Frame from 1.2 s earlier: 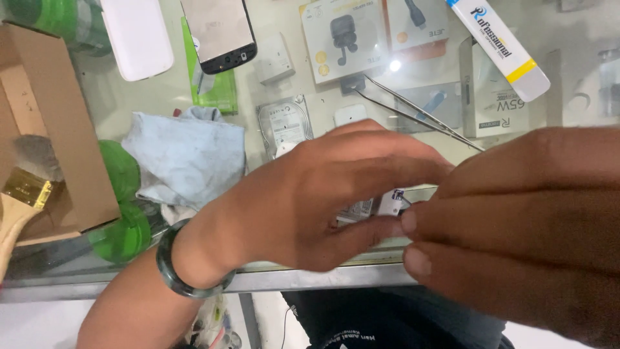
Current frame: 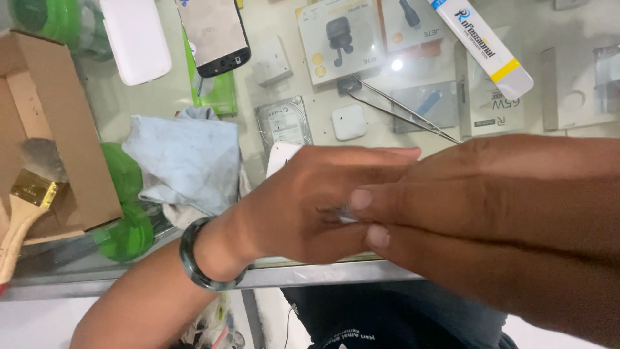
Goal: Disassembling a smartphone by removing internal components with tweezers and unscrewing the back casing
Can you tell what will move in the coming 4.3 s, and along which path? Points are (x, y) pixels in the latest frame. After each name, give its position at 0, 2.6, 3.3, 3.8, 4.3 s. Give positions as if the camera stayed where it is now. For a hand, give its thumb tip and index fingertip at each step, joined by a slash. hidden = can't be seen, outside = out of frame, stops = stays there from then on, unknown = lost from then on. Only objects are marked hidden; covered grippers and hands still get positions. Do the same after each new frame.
white smartphone body: (334, 199) (333, 175) (332, 180) (386, 201) (372, 198)
left hand: (391, 230)/(418, 180) (354, 178)/(405, 140) (348, 168)/(391, 144) (392, 196)/(403, 205) (398, 260)/(398, 196)

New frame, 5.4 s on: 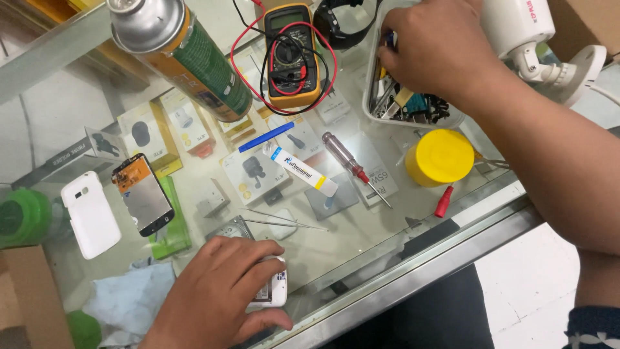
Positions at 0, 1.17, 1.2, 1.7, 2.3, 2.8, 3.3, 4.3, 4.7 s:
clear plastic tub of tools: (412, 82) (412, 82) (412, 82) (412, 82) (412, 82) (412, 82) (429, 79) (414, 79) (414, 79)
left hand: (300, 326)/(279, 270) (286, 310)/(269, 254) (282, 314)/(266, 254) (286, 330)/(277, 262) (287, 318)/(281, 258) (287, 321)/(280, 261) (285, 319)/(281, 262) stops

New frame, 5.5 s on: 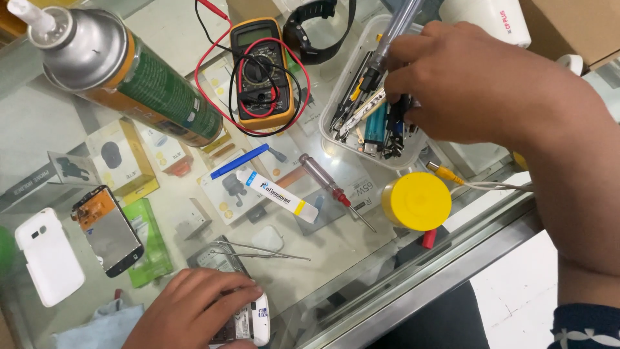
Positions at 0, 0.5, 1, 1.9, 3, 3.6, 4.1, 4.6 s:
white smartphone body: (238, 324) (238, 321) (240, 321) (238, 323) (239, 318) (242, 308) (254, 305) (251, 308)
clear plastic tub of tools: (380, 97) (380, 97) (380, 97) (382, 103) (359, 111) (344, 99) (335, 85) (349, 93)
clear screwdriver with black collar: (385, 53) (385, 53) (385, 53) (375, 83) hidden hidden hidden hidden
left hand: (257, 341)/(261, 291) (263, 347)/(261, 293) (265, 347)/(262, 292) (264, 346)/(261, 293) (256, 329)/(264, 284) (255, 324)/(263, 279) (242, 305)/(259, 288) (252, 305)/(250, 315)
right hand: (411, 115)/(391, 100) (421, 31)/(391, 33) (413, 39)/(388, 36) (383, 89)/(365, 68) (371, 91)/(367, 70) (378, 103)/(355, 75) (391, 106)/(374, 115) (390, 132)/(385, 128)

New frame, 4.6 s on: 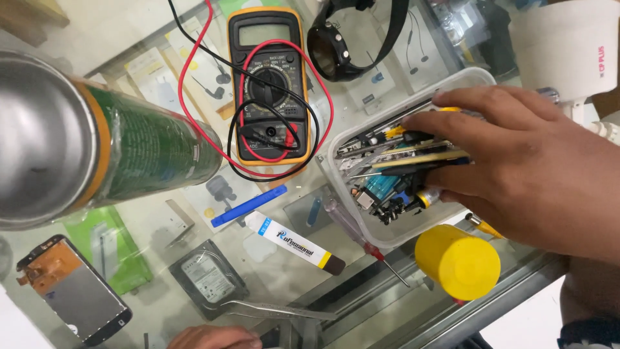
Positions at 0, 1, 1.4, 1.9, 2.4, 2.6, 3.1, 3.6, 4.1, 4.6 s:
clear plastic tub of tools: (412, 160) (410, 160) (424, 172) stops
clear screwdriver with black collar: hidden (435, 137) (478, 156) (490, 103) (481, 105) (474, 108) (451, 125) (445, 143) (445, 143) hidden
pale yellow utility knife: (412, 160) (412, 160) (412, 160) (412, 160) (412, 160) (412, 160) (412, 160) (418, 206) (447, 160) (412, 140)
left hand: (260, 343)/outside outside/(261, 323) outside/(261, 324) outside/(261, 323) outside/(262, 326) outside/(261, 325) outside/(262, 324) outside/(258, 323) outside/(263, 331) outside
right hand: (439, 190)/(433, 184) (451, 166)/(434, 118) (484, 159)/(460, 141) (503, 106)/(489, 78) (497, 87)/(482, 74) (493, 84)/(472, 78) (503, 98)/(506, 82) (454, 184)/(429, 175) (455, 157)/(457, 133) (455, 126)/(430, 108)

